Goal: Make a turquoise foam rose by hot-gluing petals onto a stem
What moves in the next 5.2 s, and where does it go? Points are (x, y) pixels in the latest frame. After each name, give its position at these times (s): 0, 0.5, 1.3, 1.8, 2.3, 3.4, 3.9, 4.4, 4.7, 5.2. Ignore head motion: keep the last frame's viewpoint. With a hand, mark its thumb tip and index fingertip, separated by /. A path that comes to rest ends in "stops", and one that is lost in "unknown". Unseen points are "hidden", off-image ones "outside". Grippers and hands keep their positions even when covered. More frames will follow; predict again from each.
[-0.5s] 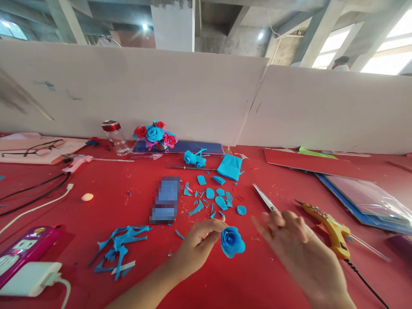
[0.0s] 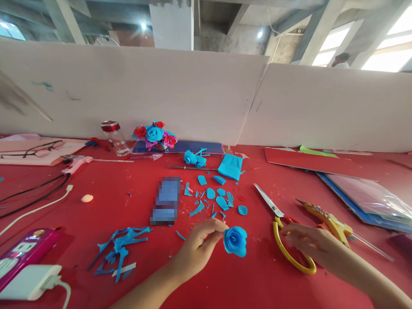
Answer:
turquoise foam rose on a stem: (236, 240) (234, 238) (248, 259) (247, 255) (245, 248) (243, 240) (243, 239) (241, 236) (241, 236) (223, 200)
turquoise foam petal: hidden hidden hidden hidden hidden hidden hidden (208, 179) (228, 188) (246, 229)
turquoise foam petal: hidden hidden hidden hidden hidden hidden hidden (207, 178) (225, 183) (241, 204)
left hand: (226, 229)/(231, 241) (225, 227)/(235, 239) (227, 236)/(237, 247) (222, 232)/(236, 243) (223, 231)/(234, 243) (220, 228)/(230, 237) (220, 227)/(231, 236) (221, 226)/(230, 234) (221, 227)/(229, 235) (210, 214)/(216, 221)

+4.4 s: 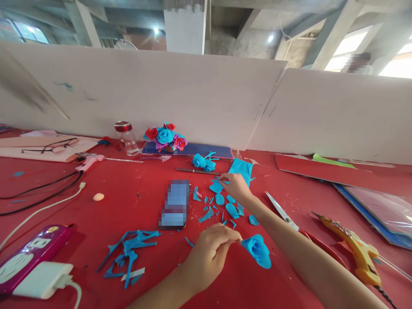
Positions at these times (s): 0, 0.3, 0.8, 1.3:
turquoise foam rose on a stem: (257, 250) (257, 250) (237, 209) (244, 220)
turquoise foam petal: (218, 185) (240, 196) (261, 242) (261, 242)
turquoise foam petal: (218, 184) (238, 191) (257, 215) (253, 248)
left hand: (234, 237)/(244, 246) (235, 239)/(244, 247) (223, 223)/(229, 231) (225, 225)/(231, 229)
right hand: (219, 180)/(220, 176) (242, 192)/(245, 194) (257, 216)/(253, 215) unknown

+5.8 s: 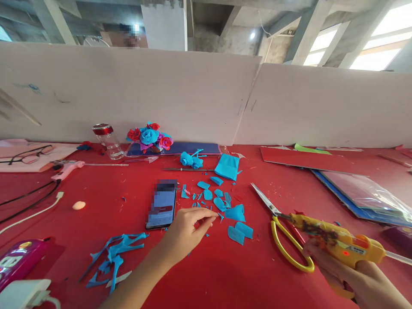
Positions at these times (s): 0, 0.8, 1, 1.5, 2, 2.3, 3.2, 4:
turquoise foam rose on a stem: (236, 213) (239, 237) (238, 242) (241, 231) (236, 208) (237, 211) (237, 210) (235, 208)
yellow hot glue gun: (340, 243) (354, 249) (354, 249) (355, 250) (313, 256) (291, 253) (284, 248) hidden
left hand: (213, 218)/(220, 220) (219, 222)/(225, 227) (220, 224)/(224, 230) (220, 222)/(226, 225) (218, 221)/(224, 223) (219, 224)/(226, 229) (218, 223)/(225, 230) (217, 222)/(223, 230)
right hand: (306, 250)/(329, 272) (313, 258)/(315, 254) (312, 258)/(315, 253) (316, 259)/(327, 276) (288, 258)/(285, 254) (273, 253)/(281, 265) (269, 251)/(274, 259) unknown

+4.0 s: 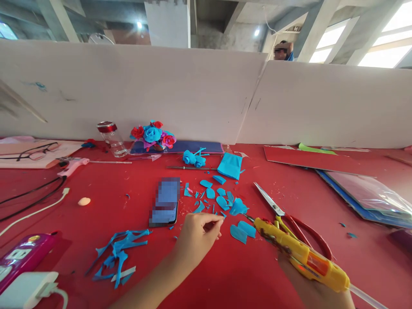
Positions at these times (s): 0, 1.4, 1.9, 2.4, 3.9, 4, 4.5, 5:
turquoise foam rose on a stem: (238, 207) (238, 206) (235, 201) (234, 200) (231, 200) (232, 199) (236, 204) (243, 217)
yellow hot glue gun: hidden (288, 247) (348, 231) (336, 219) (336, 226) stops
turquoise foam petal: (247, 228) (247, 228) (247, 228) (247, 228) (255, 225) (256, 225) (269, 220) (268, 208)
left hand: (220, 220)/(226, 229) (225, 220)/(227, 223) (223, 217)/(226, 220) (221, 216)/(225, 219) (220, 214)/(222, 217) (219, 215)/(222, 217) (220, 216)/(223, 219) (218, 219)/(227, 220)

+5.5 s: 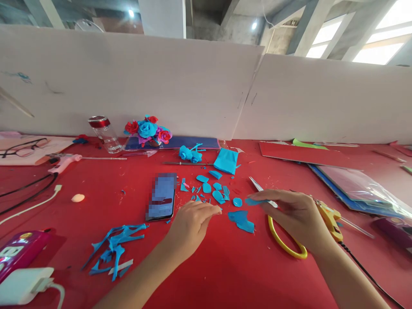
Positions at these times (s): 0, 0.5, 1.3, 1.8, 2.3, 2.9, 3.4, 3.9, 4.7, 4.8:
turquoise foam rose on a stem: (238, 217) (239, 222) (237, 224) (237, 224) (238, 225) (242, 225) (242, 224) (244, 226) (240, 219) (239, 221)
left hand: (209, 213)/(223, 215) (211, 213)/(224, 216) (211, 215)/(224, 220) (211, 216)/(224, 221) (212, 217)/(223, 224) (215, 217)/(224, 226) (218, 217)/(227, 228) (221, 218)/(228, 232) (218, 210)/(225, 215) (218, 210)/(224, 218)
right hand: (259, 201)/(250, 201) (251, 217)/(232, 218) (249, 221)/(230, 224) (251, 218)/(231, 224) (250, 219)/(230, 223) (259, 221)/(232, 220) (263, 226)/(230, 219) (265, 235)/(232, 230) (279, 207)/(265, 198) (272, 218)/(262, 201)

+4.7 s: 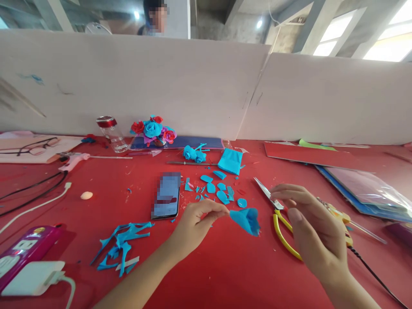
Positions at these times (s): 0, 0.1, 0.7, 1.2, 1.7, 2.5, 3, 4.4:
turquoise foam rose on a stem: (246, 220) (245, 221) (244, 217) (244, 213) (246, 210) (229, 214) (228, 218) (217, 206)
left hand: (223, 210)/(230, 216) (224, 210)/(229, 218) (222, 212)/(232, 218) (225, 216)/(232, 227) (227, 219)/(233, 230) (235, 218)/(234, 229) (235, 218)/(237, 228) (213, 205)/(218, 204)
right hand: (287, 209)/(272, 199) (280, 219)/(270, 202) (253, 223)/(240, 214) (251, 218)/(241, 220) (248, 217)/(240, 219) (223, 225)/(220, 229) (233, 220)/(229, 231) (245, 208)/(236, 204)

